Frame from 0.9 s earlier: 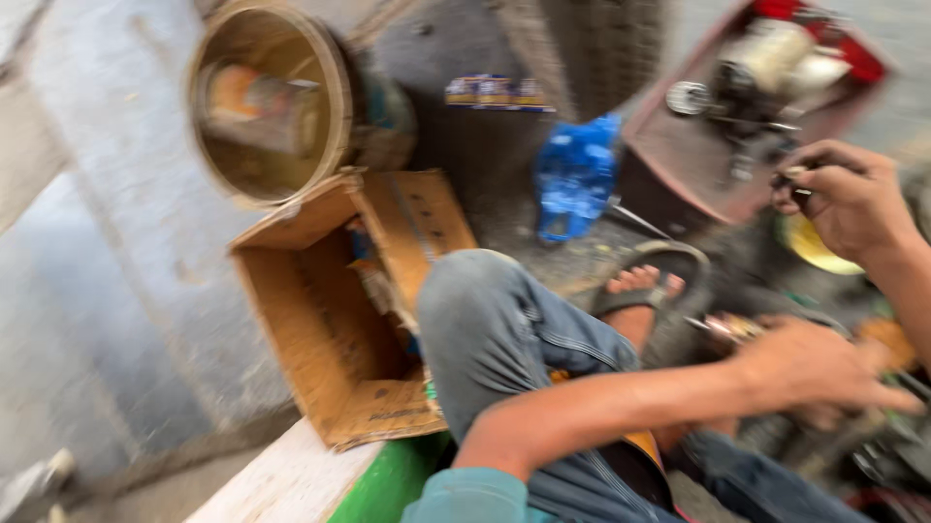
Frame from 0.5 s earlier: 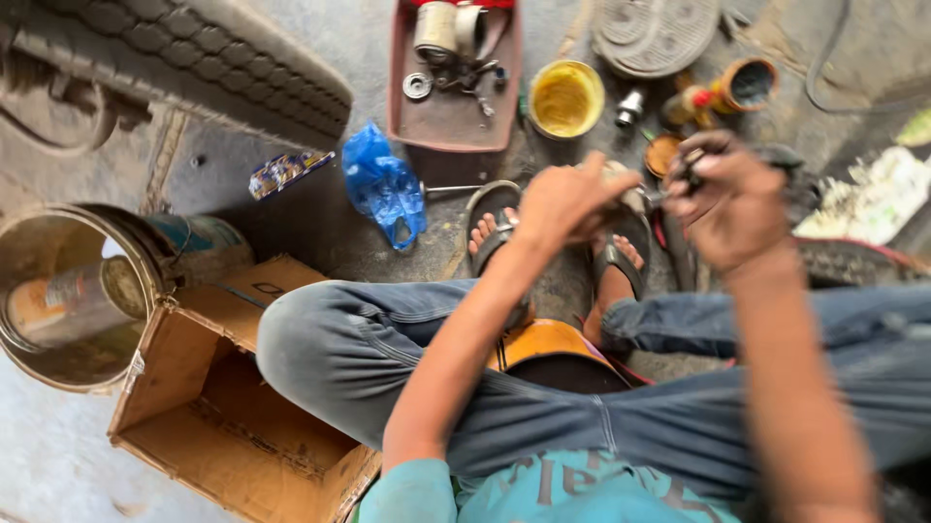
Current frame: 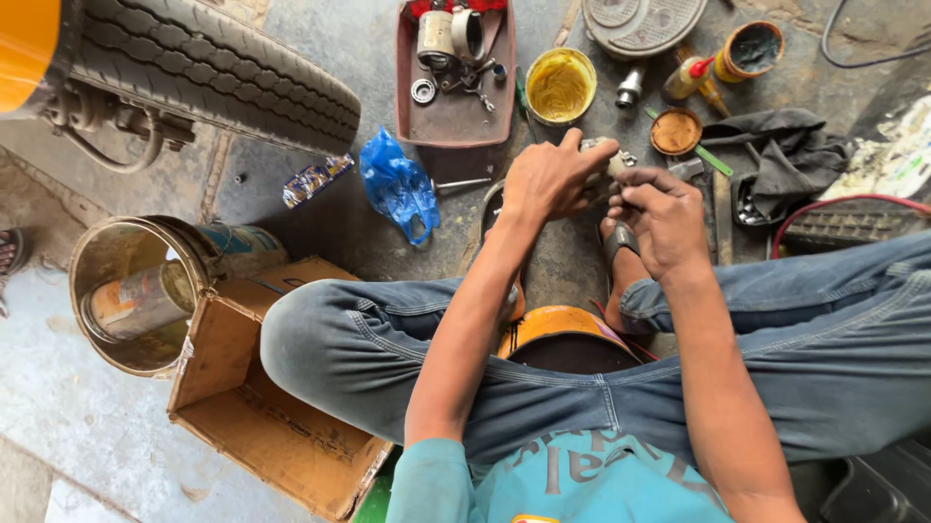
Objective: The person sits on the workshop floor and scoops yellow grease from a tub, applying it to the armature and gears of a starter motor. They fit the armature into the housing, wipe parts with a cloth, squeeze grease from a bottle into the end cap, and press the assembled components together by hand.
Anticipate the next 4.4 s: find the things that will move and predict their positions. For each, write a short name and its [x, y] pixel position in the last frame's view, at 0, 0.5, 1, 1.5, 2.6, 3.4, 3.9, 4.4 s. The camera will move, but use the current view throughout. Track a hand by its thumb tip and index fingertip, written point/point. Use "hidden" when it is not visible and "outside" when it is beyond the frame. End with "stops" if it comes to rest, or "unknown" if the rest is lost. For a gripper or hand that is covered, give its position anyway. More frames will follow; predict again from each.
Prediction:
left hand: [588, 192]/[608, 146] [595, 195]/[605, 152] [588, 191]/[603, 146] [589, 187]/[599, 148] [591, 189]/[614, 143] [588, 194]/[611, 145] [591, 192]/[610, 150] [598, 172]/[625, 159]
right hand: [633, 187]/[624, 174] [618, 182]/[621, 167] [612, 176]/[614, 163] [607, 169]/[607, 164] [630, 170]/[626, 182] [631, 205]/[613, 188] [612, 198]/[595, 192] [708, 180]/[703, 161]

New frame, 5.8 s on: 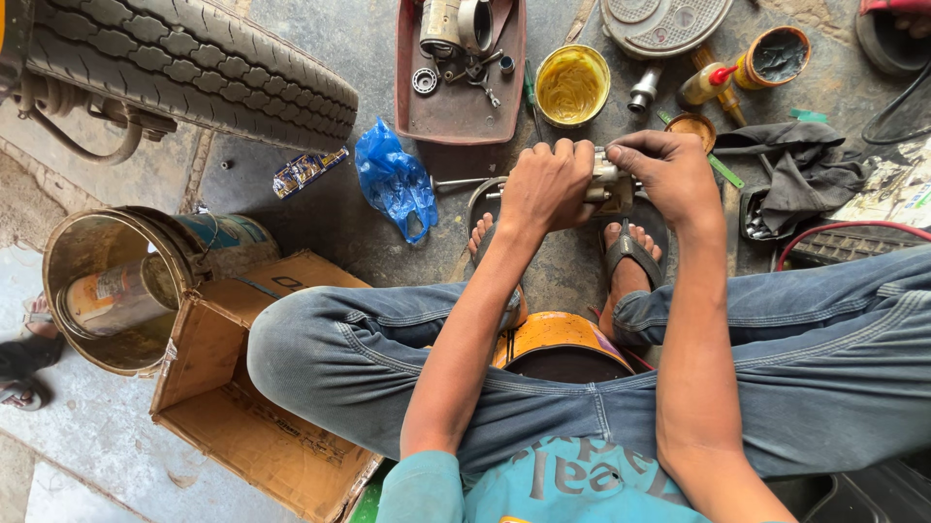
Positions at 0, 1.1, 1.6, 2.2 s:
right hand: [614, 155]/[612, 147] [692, 113]/[628, 135] [673, 125]/[626, 138] [618, 136]/[603, 147]

